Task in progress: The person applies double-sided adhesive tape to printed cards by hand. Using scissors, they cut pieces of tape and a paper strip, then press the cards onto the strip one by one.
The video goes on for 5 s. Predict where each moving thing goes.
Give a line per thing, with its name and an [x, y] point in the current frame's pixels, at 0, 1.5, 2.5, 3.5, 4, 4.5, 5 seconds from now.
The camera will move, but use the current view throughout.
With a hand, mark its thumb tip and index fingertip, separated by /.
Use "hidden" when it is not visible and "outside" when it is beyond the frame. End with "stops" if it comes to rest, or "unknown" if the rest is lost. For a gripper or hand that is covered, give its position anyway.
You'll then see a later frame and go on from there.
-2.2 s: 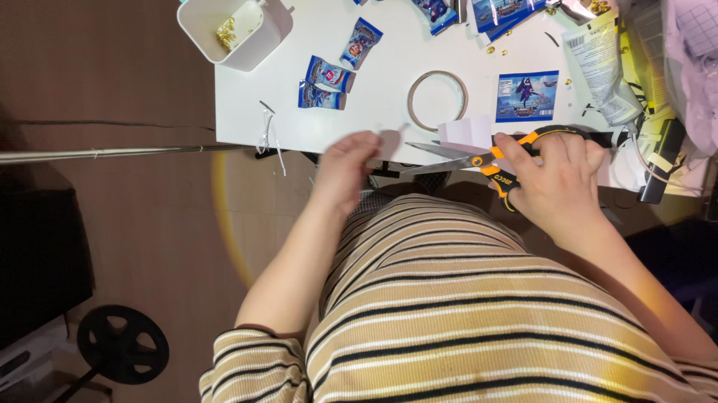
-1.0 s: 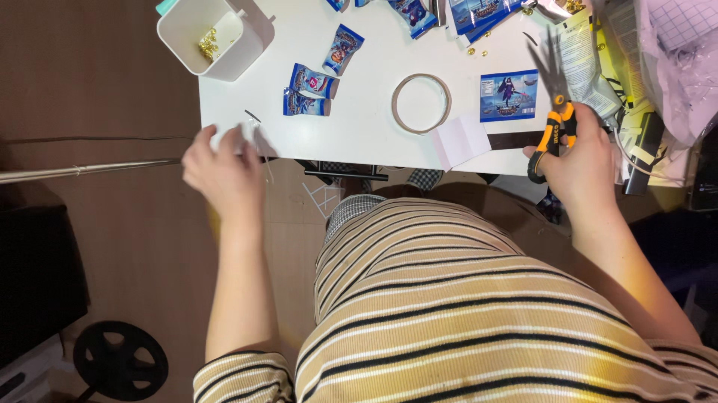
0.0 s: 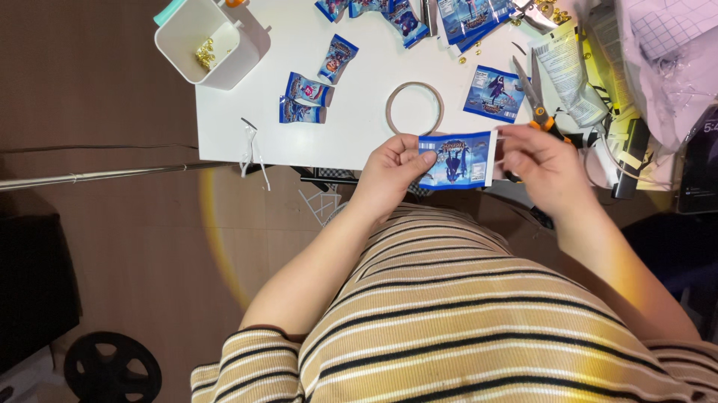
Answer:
roll of double-sided tape: [414, 110] [414, 110] [414, 110] [458, 95] stops
blue printed card: [457, 160] [401, 160] [464, 123] stops
blue printed card: [495, 94] [461, 102] [486, 111] [481, 105] stops
blue printed card: [471, 17] [471, 17] [471, 17] [471, 17] [476, 2] [424, 94] [360, 163]
left hand: [432, 156]/[431, 148] [386, 171]/[382, 162] [403, 161]/[397, 164] [454, 143]/[459, 135] [383, 170]/[377, 178] [393, 156]/[389, 171] [364, 166]/[348, 152]
right hand: [506, 158]/[500, 132] [477, 113]/[478, 116] [494, 116]/[499, 80] [500, 60]/[498, 37] [512, 9]/[510, 21] [437, 123]/[447, 122] [457, 129]/[458, 115]

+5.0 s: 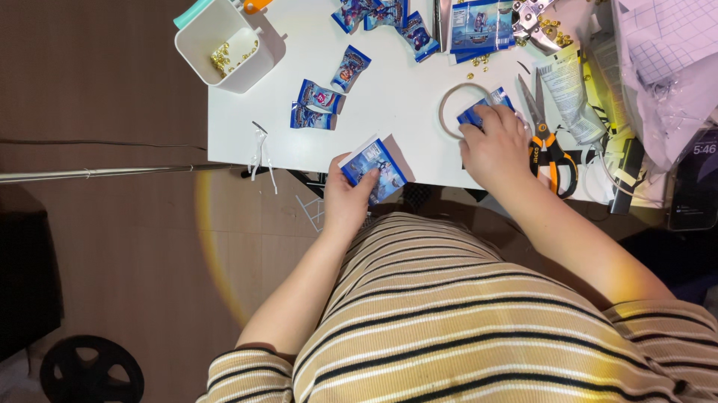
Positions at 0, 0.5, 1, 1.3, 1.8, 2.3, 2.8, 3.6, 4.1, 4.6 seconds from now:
orange and black scissors: [543, 134] [543, 134] [542, 119] [518, 122] [529, 132] stops
roll of double-sided tape: [466, 110] hidden hidden hidden [448, 186] [493, 148] [471, 155] [476, 170] [473, 191] [482, 198]
blue printed card: [374, 169] [400, 173] [400, 170] [403, 170] [401, 186] [417, 161] [438, 190] [440, 164] [458, 175] [462, 181]
left hand: [375, 172]/[359, 158] [401, 157]/[401, 157] [393, 165]/[395, 150] [390, 158]/[396, 153] [394, 168]/[406, 169] [408, 168]/[419, 153] [434, 162]/[436, 170] [442, 180]/[443, 163] [466, 210]/[464, 181] [464, 212]/[464, 193]
right hand: [464, 140]/[466, 127] [465, 158]/[470, 137] [541, 128]/[545, 108] [515, 132]/[512, 120] [450, 182]/[450, 174] [517, 152]/[484, 192] [491, 193]/[464, 189] [471, 203]/[454, 194] [472, 189]/[463, 186] [496, 195]/[495, 205]

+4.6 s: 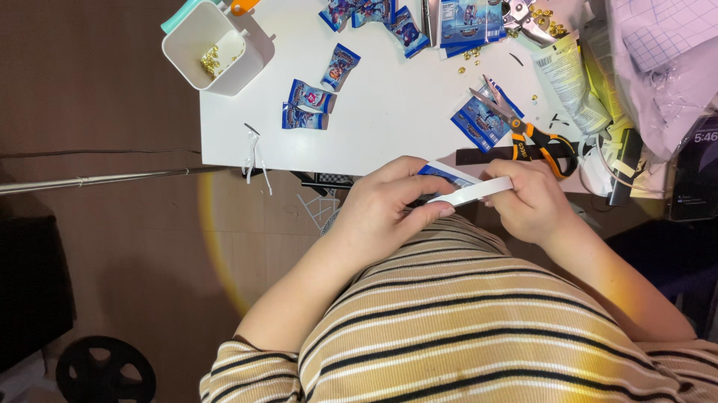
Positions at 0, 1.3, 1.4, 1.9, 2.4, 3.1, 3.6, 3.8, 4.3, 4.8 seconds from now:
roll of double-sided tape: [470, 193] [635, 136] [652, 135] [595, 129] [611, 121] [619, 115] [566, 113] stops
blue printed card: [449, 176] [468, 166] [467, 169] [490, 183] [500, 187] [520, 184] [482, 190] [482, 191] [479, 193] [482, 198]
left hand: [450, 207]/[449, 189] [460, 157]/[461, 149] [464, 161]/[440, 133] [470, 163]/[485, 149] [466, 154]/[487, 144] [329, 252]/[337, 262] [441, 181]/[440, 151] [440, 177]/[446, 165] [445, 184]/[447, 164] [447, 183]/[452, 164]
right hand: [487, 189]/[487, 199] [548, 145]/[556, 144] [561, 147]/[592, 140] [510, 155]/[529, 148] [515, 151]/[537, 144] [538, 143]/[559, 133] [491, 151]/[510, 138] [498, 154]/[517, 141] [497, 160]/[516, 144] [493, 165]/[513, 150]

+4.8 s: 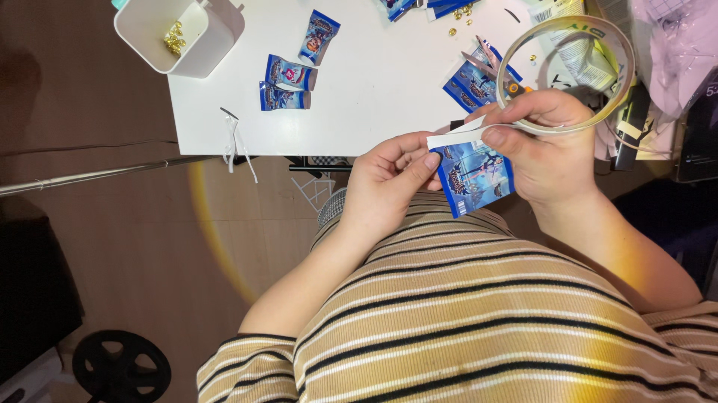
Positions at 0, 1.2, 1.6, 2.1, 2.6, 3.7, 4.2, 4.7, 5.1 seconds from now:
roll of double-sided tape: [565, 75] [575, 75] [578, 73] [579, 76] [583, 76] [579, 74] [635, 39] [455, 87] [479, 67]
blue printed card: [475, 174] [476, 174] [477, 174] [475, 170] [462, 167] [470, 176] [499, 162] [413, 179] [409, 155]
left hand: [435, 159]/[441, 137] [438, 161]/[443, 140] [431, 156]/[442, 141] [436, 156]/[437, 152] [419, 146]/[414, 154] [438, 147]/[430, 130] [400, 155]/[400, 157] [399, 156]/[397, 149] [396, 132]/[392, 124]
right hand: [486, 136]/[506, 118] [492, 129]/[515, 115] [488, 129]/[510, 117] [485, 135]/[502, 122] [495, 105]/[507, 94] [476, 129]/[489, 113] [524, 84]/[548, 79] [419, 105]/[408, 105] [532, 108]/[543, 95]

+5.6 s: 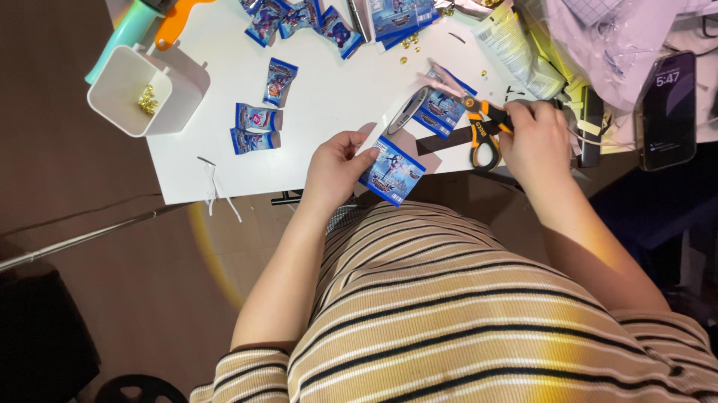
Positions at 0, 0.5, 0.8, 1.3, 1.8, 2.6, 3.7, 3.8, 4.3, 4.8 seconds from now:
orange and black scissors: [472, 106] [475, 108] [482, 109] [450, 179] [450, 184] [447, 183] [427, 105] [407, 128] [388, 176] [388, 185]
blue printed card: [392, 169] [393, 171] [390, 176] [397, 172] [413, 174] [404, 171] [395, 162] [391, 181] [325, 137] [323, 139]
left hand: [381, 152]/[376, 143] [377, 150]/[376, 143] [374, 147]/[376, 143] [379, 143]/[384, 138] [392, 149]/[395, 145] [392, 157]/[390, 148] [364, 181]/[366, 153] [398, 200]/[392, 174] [341, 140]/[326, 135] [345, 142]/[310, 130]
right hand: [505, 137]/[511, 107] [505, 148]/[510, 114] [504, 151]/[517, 106] [471, 209]/[457, 176] [456, 206]/[444, 181] [478, 207]/[454, 188] [428, 171]/[425, 114] [421, 183]/[411, 128] [427, 236]/[390, 168] [422, 253]/[393, 174]

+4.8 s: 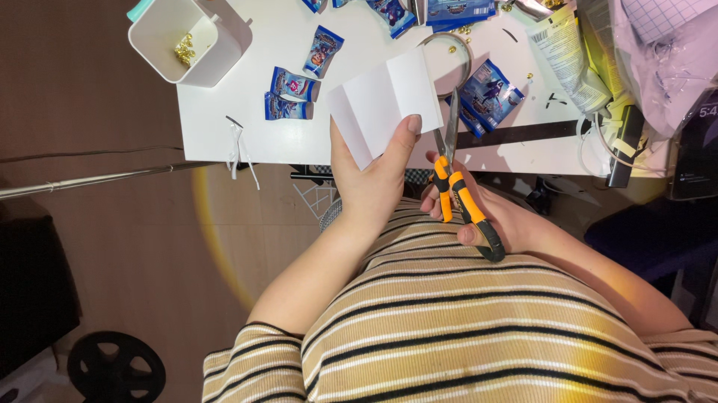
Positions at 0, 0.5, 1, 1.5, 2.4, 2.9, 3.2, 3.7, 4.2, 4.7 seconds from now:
orange and black scissors: [445, 163] [450, 161] [453, 159] [454, 160] [463, 159] [491, 177] [538, 113] [488, 129] [472, 173] [477, 175]
blue printed card: [385, 106] [399, 115] [401, 115] [404, 116] [420, 123] [386, 97] [423, 118] [446, 197] [427, 144] [433, 156]
left hand: [409, 113]/[372, 96] [423, 129]/[388, 113] [426, 132]/[391, 115] [430, 133]/[392, 115] [439, 139]/[409, 121] [407, 118]/[380, 83] [434, 132]/[408, 107] [454, 185]/[456, 148] [413, 128]/[401, 123] [424, 139]/[413, 135]
right hand: [459, 241]/[434, 159] [456, 233]/[437, 159] [444, 227]/[438, 178] [441, 219]/[440, 178] [442, 215]/[446, 169] [514, 234]/[472, 182] [499, 181]/[499, 130] [478, 195]/[467, 138] [454, 221]/[445, 172] [454, 211]/[446, 174]

